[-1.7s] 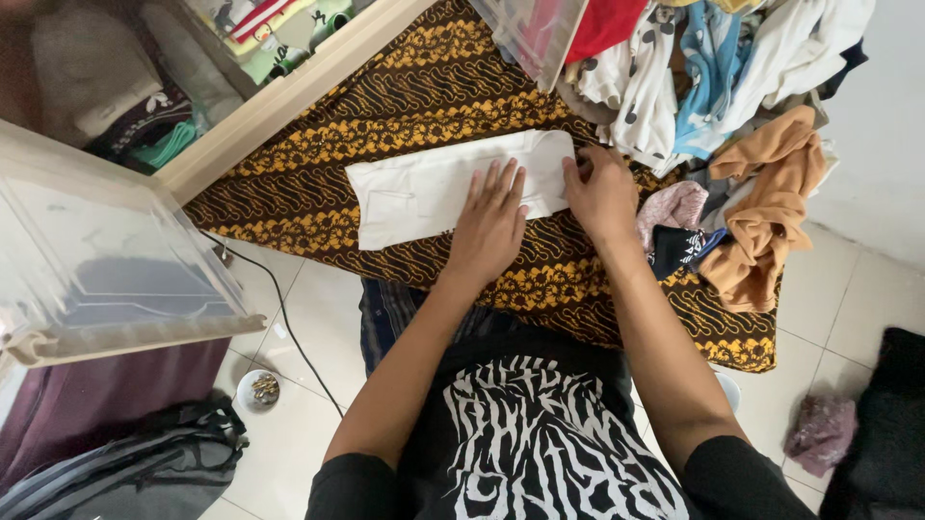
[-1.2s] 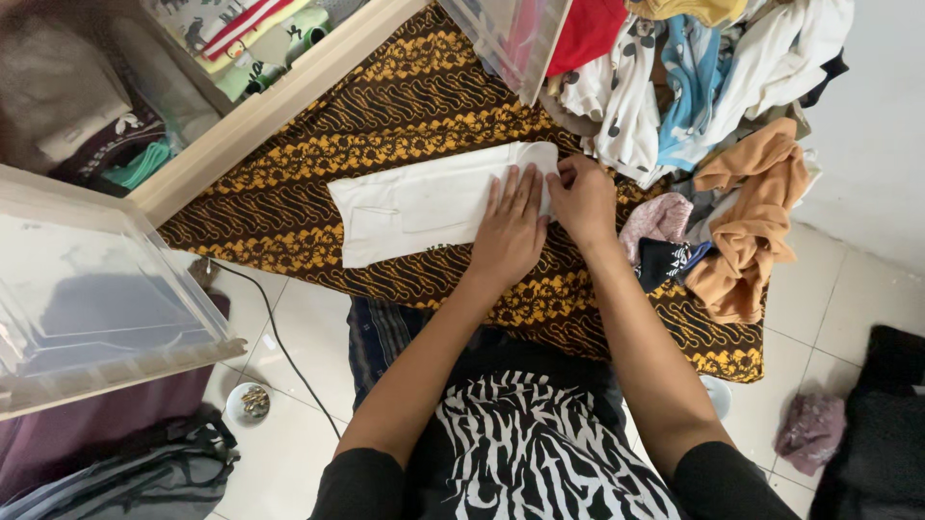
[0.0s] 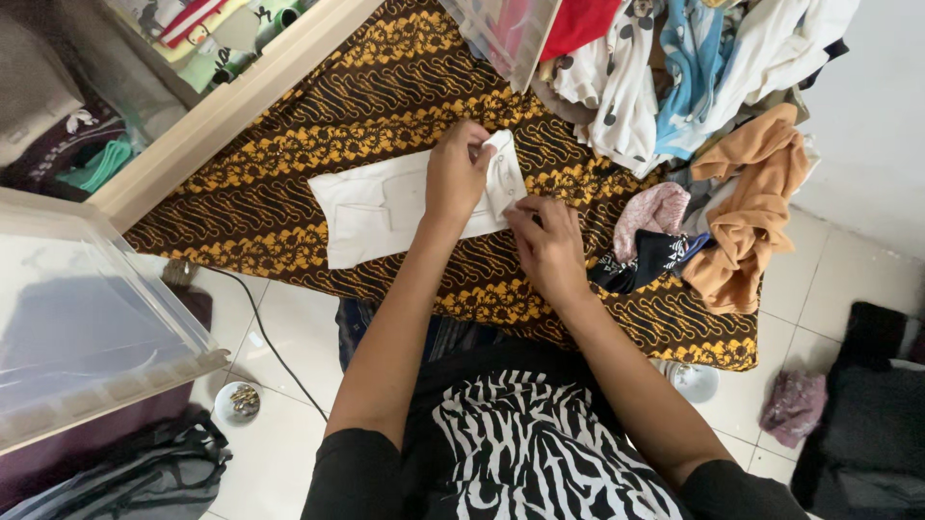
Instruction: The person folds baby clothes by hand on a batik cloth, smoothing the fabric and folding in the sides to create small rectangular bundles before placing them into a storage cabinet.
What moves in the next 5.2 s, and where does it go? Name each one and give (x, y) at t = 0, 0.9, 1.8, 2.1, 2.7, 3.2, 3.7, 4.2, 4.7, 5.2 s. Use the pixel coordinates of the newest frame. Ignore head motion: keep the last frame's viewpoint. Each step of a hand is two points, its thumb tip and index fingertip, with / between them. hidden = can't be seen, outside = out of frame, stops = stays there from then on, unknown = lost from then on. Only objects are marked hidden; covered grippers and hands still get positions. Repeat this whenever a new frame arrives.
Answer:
left hand: (495, 147)/(484, 140) (496, 140)/(492, 137) (498, 159)/(510, 119) (506, 176)/(519, 135) (504, 172)/(512, 134) (506, 180)/(510, 140) (504, 228)/(506, 215) (516, 236)/(507, 201) (509, 211)/(505, 190) (498, 217)/(495, 196)
right hand: (516, 228)/(509, 214) (537, 210)/(533, 194) (514, 224)/(510, 182) (487, 251)/(502, 201) (499, 223)/(507, 178) (499, 262)/(501, 217) (522, 216)/(528, 205) (516, 209)/(531, 190) (542, 190)/(533, 161) (504, 170)/(489, 148)

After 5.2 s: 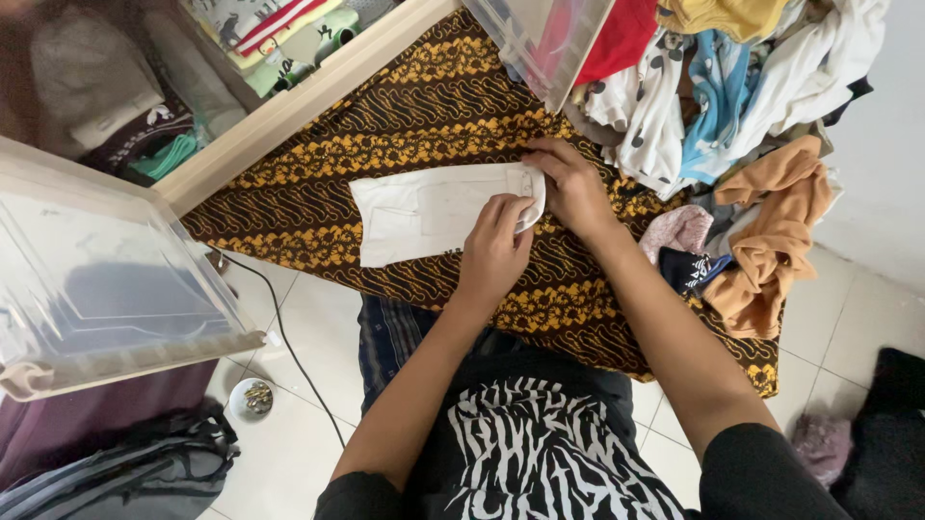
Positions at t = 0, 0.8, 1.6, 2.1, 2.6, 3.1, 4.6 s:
white baby shirt with green lettering: (449, 211) (413, 217) (400, 222) (396, 221) (404, 218) stops
left hand: (530, 222)/(529, 201) (435, 245)/(427, 240) (366, 259)/(359, 264) (359, 257)/(352, 264) (352, 221)/(341, 208) (398, 212)/(389, 180) (394, 217)/(387, 177)
right hand: (537, 180)/(525, 157) (450, 167)/(440, 151) (360, 194)/(354, 181) (366, 180)/(359, 172) (446, 214)/(453, 196) (422, 206)/(425, 181) (416, 210)/(420, 172)

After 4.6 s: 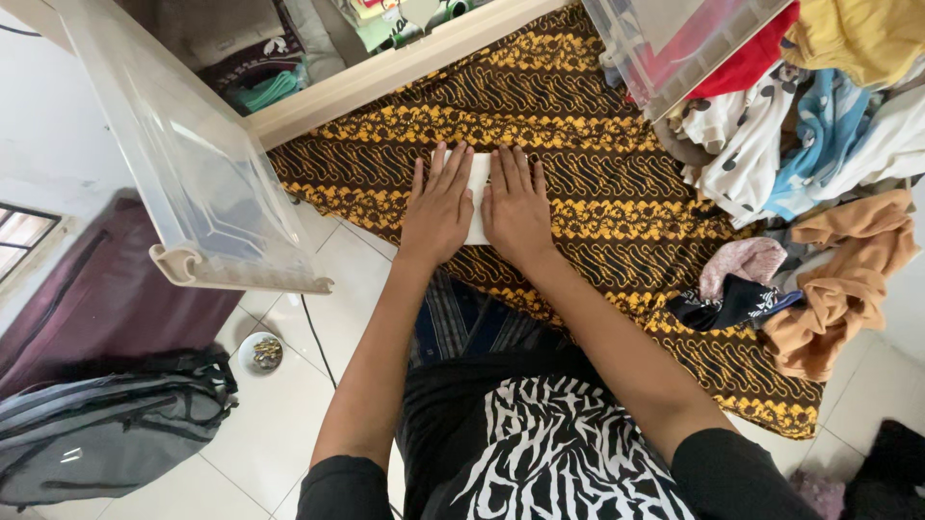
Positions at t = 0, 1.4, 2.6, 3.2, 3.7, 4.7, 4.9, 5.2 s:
white baby shirt with green lettering: (476, 196) (476, 196) (476, 196) (476, 196) (476, 196) (476, 200) (484, 197) (544, 149)
left hand: (466, 191)/(466, 151) (459, 184)/(464, 147) (463, 197)/(459, 153) (464, 193)/(460, 155) (469, 197)/(461, 155) (452, 179)/(453, 161) (462, 177)/(457, 157) (508, 156)/(506, 130)
right hand: (488, 189)/(499, 152) (465, 188)/(475, 143) (484, 198)/(500, 153) (466, 198)/(472, 151) (485, 207)/(498, 159) (499, 181)/(493, 156) (519, 178)/(531, 174) (596, 160)/(601, 143)

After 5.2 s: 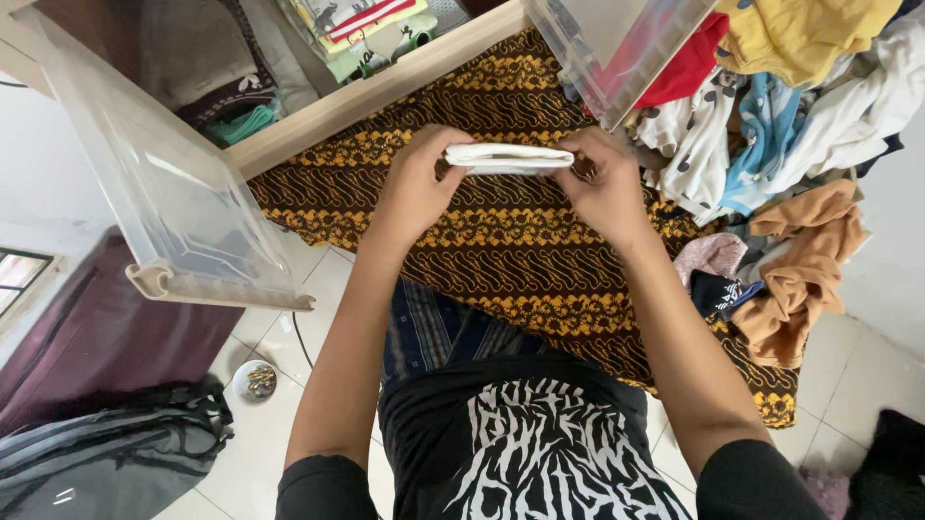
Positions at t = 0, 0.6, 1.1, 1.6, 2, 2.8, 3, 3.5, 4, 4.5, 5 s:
white baby shirt with green lettering: (507, 159) (513, 232) (509, 233) (509, 233) (509, 237) (512, 236) (515, 244) (515, 233) stops
left hand: (473, 167)/(469, 143) (441, 235)/(459, 223) (503, 242)/(482, 202) (481, 238)/(467, 200) (476, 231)/(448, 215) (482, 233)/(475, 225) (479, 206)/(475, 204) (495, 229)/(486, 200) (502, 287)/(497, 240) (509, 301)/(508, 258) (497, 290)/(495, 249)
right hand: (556, 167)/(559, 150) (536, 295)/(517, 278) (506, 226)/(493, 186) (525, 206)/(523, 159) (499, 198)/(510, 166) (536, 206)/(542, 188) (546, 207)/(553, 189) (550, 228)/(558, 195) (529, 283)/(542, 237) (520, 308)/(522, 261) (525, 301)/(525, 260)

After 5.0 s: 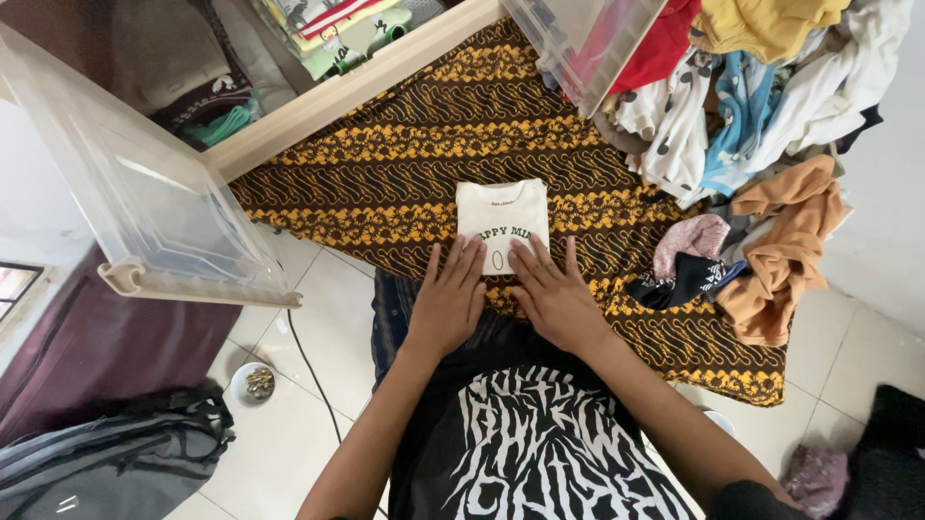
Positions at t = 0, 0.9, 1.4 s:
left hand: (484, 286)/(480, 245) (493, 258)/(487, 219) (494, 261)/(487, 222)
right hand: (513, 295)/(510, 254) (499, 265)/(500, 222) (507, 259)/(509, 219)

